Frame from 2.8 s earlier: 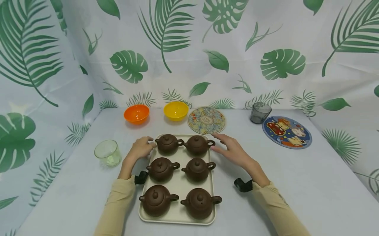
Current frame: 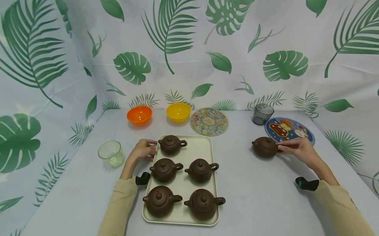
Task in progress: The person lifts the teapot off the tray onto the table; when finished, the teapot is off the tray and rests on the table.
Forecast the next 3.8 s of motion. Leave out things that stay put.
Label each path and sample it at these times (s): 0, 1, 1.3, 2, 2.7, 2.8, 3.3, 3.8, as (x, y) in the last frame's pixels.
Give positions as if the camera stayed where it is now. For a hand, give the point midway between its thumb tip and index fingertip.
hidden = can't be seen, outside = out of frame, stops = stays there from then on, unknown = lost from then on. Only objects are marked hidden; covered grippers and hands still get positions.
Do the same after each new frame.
brown clay teapot: (170, 145) (170, 145) (170, 145) (171, 145) (174, 146) (176, 144) (211, 136) (226, 143)
right hand: (284, 145) (211, 135) (198, 137) (188, 142) (191, 142) (194, 141) (228, 135) (244, 141)

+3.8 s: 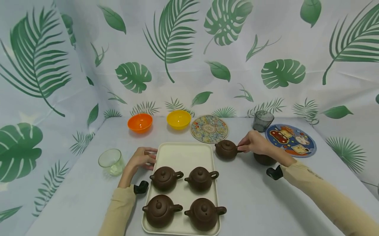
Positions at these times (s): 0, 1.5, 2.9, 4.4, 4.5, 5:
brown clay teapot: (200, 179) (200, 179) (248, 176) (275, 179) stops
right hand: (244, 148) (216, 175) (268, 172) (275, 163) (262, 161) (208, 164)

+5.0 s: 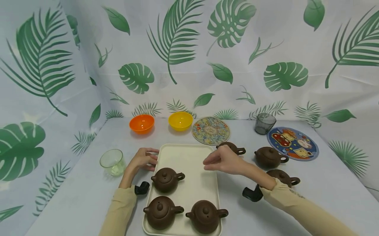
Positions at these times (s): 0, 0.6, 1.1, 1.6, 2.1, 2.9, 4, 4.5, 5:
brown clay teapot: (166, 180) (166, 180) (166, 180) (167, 180) (190, 171) (229, 175) stops
right hand: (210, 166) (186, 177) (183, 177) (183, 176) (207, 167) (247, 172) (246, 166) (230, 176) (225, 205)

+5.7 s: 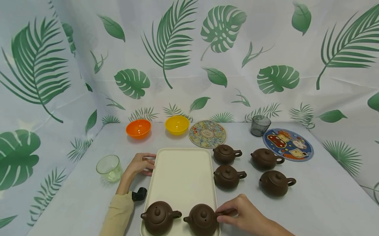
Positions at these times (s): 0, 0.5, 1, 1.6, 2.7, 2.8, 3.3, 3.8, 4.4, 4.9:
brown clay teapot: (203, 220) (205, 219) (244, 214) (284, 215) stops
right hand: (222, 216) (224, 214) (266, 206) (307, 212) (297, 199) (289, 195) (239, 197) (206, 212) (179, 212) (177, 214)

